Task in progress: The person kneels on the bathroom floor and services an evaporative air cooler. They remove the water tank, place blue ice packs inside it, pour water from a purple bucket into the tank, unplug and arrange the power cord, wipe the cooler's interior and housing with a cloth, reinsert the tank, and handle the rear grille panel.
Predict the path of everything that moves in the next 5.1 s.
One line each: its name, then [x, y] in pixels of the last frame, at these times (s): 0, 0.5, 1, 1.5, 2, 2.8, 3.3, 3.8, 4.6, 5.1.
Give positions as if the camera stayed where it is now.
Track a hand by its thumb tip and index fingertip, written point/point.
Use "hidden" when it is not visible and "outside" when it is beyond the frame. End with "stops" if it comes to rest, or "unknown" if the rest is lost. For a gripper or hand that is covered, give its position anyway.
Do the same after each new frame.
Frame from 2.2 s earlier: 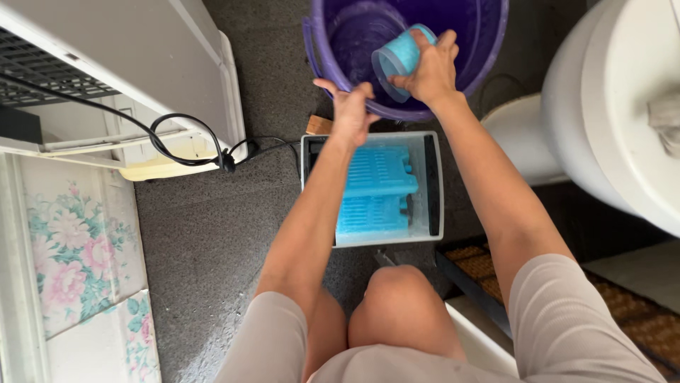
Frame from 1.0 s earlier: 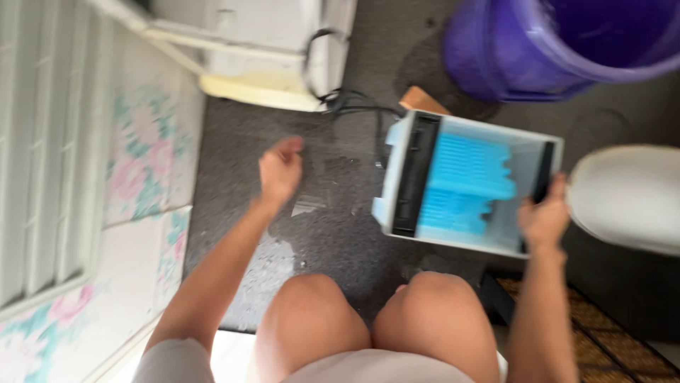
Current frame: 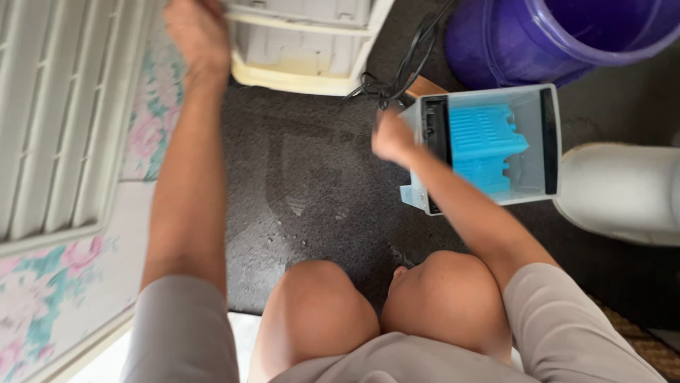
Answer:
clear water tank with blue ice packs: [483, 149] [480, 145] [493, 164] [494, 184] stops
cream air cooler: [303, 32] [307, 19] [307, 19] [307, 19] [307, 19] [307, 19] [307, 19] [307, 19] outside outside
black power cord: [388, 89] [388, 89] [376, 97] [373, 94] [380, 125] hidden hidden hidden hidden hidden
left hand: outside [342, 127]/[345, 120] [399, 160]/[387, 151] [384, 149]/[376, 146] [357, 173]/[356, 163] [575, 5]/outside unknown
right hand: [368, 128]/[369, 105] [415, 156]/[426, 129] [447, 203]/[453, 183] [447, 235]/[445, 214] [416, 145]/[398, 132] unknown

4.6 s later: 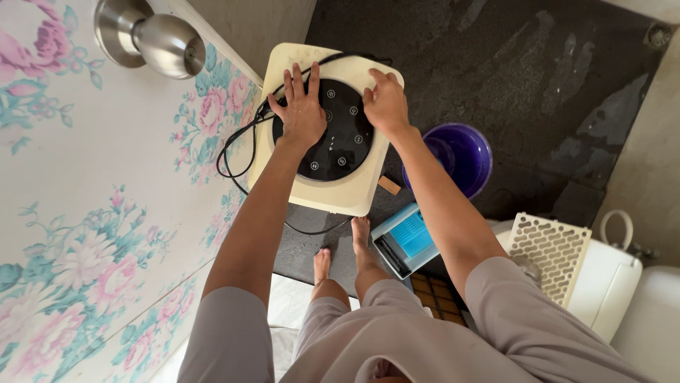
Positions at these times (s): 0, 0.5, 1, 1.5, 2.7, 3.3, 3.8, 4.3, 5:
cream air cooler: [327, 130] [321, 110] [293, 106] [293, 106] [293, 106] [312, 140] [301, 123] [294, 114] [312, 111]
black power cord: [255, 121] [247, 113] [271, 193] stops
grey cloth: [525, 269] [525, 269] [525, 269] [504, 267] [360, 225] [368, 170] [376, 122] [377, 134] [380, 157]
left hand: [319, 108]/[317, 50] [313, 98]/[311, 47] [407, 249]/[426, 242] [455, 282]/[464, 279] [287, 199]/[278, 191] [363, 178]/[356, 162] [355, 166]/[345, 153] [354, 162]/[345, 151] [364, 160]/[355, 148]
right hand: [364, 84]/[367, 58] [337, 142]/[329, 132] [427, 249]/[433, 237] [493, 255]/[532, 258] [374, 226]/[373, 218] [362, 159]/[365, 155] [361, 136]/[372, 127] [369, 102]/[374, 103] [371, 159]/[380, 154]

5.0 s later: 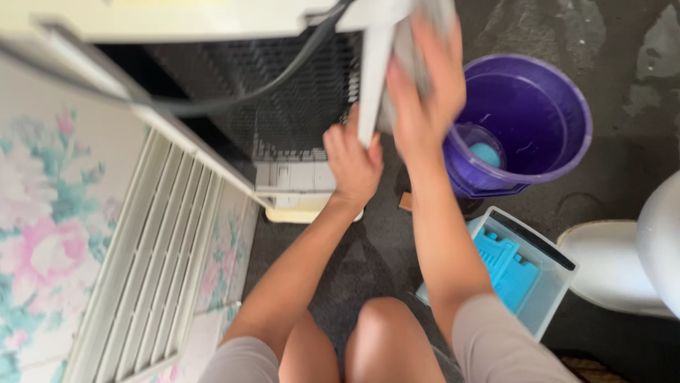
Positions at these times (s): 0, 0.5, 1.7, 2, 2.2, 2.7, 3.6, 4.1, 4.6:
cream air cooler: [271, 101] [309, 146] [371, 160] [368, 155] [364, 159] [368, 158] [346, 170] [358, 166] [363, 164]
grey cloth: [414, 53] [418, 146] [352, 167] [356, 184] [347, 192] [330, 190] [319, 236] [343, 173] [344, 171]
left hand: [376, 133]/[354, 107] [252, 177]/[204, 171] [328, 223]/[291, 213] [322, 224]/[305, 215] [320, 226]/[306, 218] [317, 226]/[297, 209] [295, 234]/[289, 215] [300, 231]/[284, 210] [302, 231]/[287, 207]
right hand: [395, 70]/[412, 38] [413, 160]/[439, 123] [343, 167]/[344, 144] [342, 213]/[346, 191] [336, 214]/[341, 197] [308, 205]/[309, 187] [304, 242]/[298, 226] [329, 167]/[332, 143] [335, 161]/[337, 134]

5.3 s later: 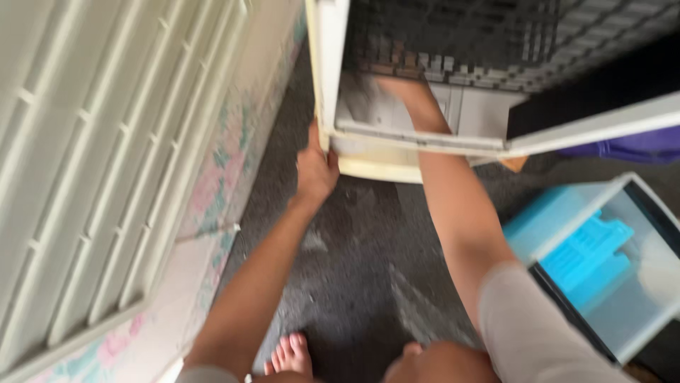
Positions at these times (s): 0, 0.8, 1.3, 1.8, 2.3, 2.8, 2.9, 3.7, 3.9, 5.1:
cream air cooler: [446, 64] [431, 73] [419, 77] [407, 75] [396, 95] [399, 94] [401, 99] [399, 108] stops
grey cloth: [367, 90] [405, 96] [396, 117] [447, 92] [421, 150] [415, 166] [410, 169] [416, 145] [423, 120] [432, 105]
left hand: [328, 151]/[314, 111] [333, 133]/[322, 125] [388, 152]/[371, 126] [475, 96]/[462, 47] [418, 167]/[429, 141] [430, 153]/[446, 125] [427, 157]/[445, 132] [404, 159]/[419, 140] [434, 115]/[423, 74] [458, 90]/[445, 52]
right hand: [355, 69]/[358, 41] [401, 52]/[418, 33] [392, 153]/[409, 116] [455, 138]/[454, 133] [442, 153]/[440, 142] [447, 141]/[451, 134] [444, 144]/[448, 133] [443, 154]/[447, 148] [442, 154]/[445, 145] [440, 153]/[440, 146]

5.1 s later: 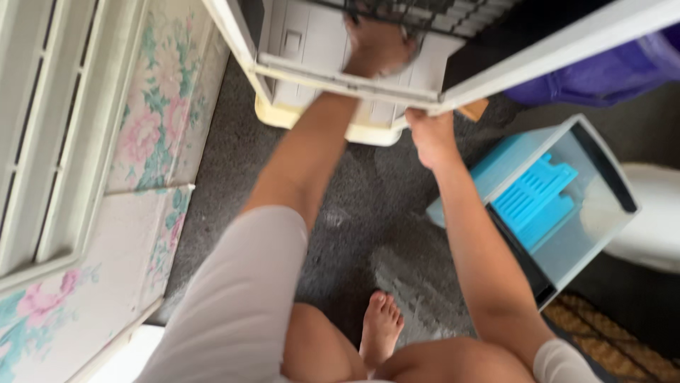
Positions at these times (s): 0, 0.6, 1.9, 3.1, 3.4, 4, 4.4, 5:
cream air cooler: [356, 48] [360, 45] [388, 36] [366, 54] [371, 44] [371, 18] outside outside
grey cloth: [395, 51] [349, 171] [326, 50] [380, 128] [382, 130] [332, 131] [359, 31] [299, 40]
left hand: [421, 33]/outside [348, 184]/[361, 161] [283, 82]/[269, 42] [279, 82]/[270, 46] [280, 79]/[271, 39] [279, 84]/[271, 52] [282, 95]/[273, 63] [285, 94]/[273, 57]
right hand: [403, 101]/[403, 93] [410, 92]/[418, 64] [290, 71]/[281, 39] [367, 155]/[367, 136] [367, 148]/[374, 138] [322, 118]/[335, 94] [346, 11]/outside [290, 47]/[291, 16]

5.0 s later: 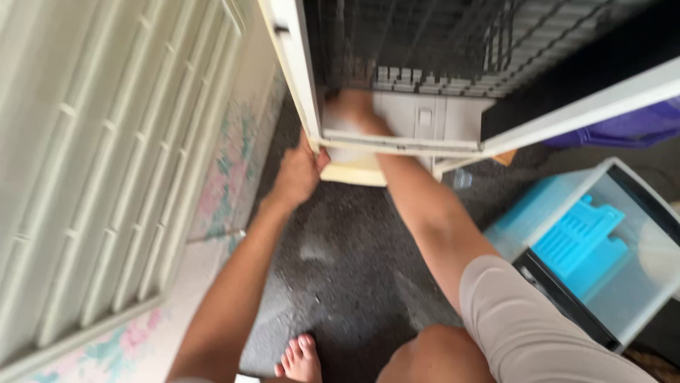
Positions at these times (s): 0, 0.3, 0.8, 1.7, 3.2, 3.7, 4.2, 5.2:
cream air cooler: [420, 64] [420, 51] outside outside outside outside outside outside
grey cloth: [338, 104] [343, 175] [420, 205] outside hidden [296, 50] hidden hidden
left hand: [326, 150]/[316, 121] [326, 153]/[306, 111] [399, 152]/[412, 132] unknown
right hand: [330, 111]/[331, 86] [349, 212]/[345, 195] [395, 231]/[438, 121] unknown

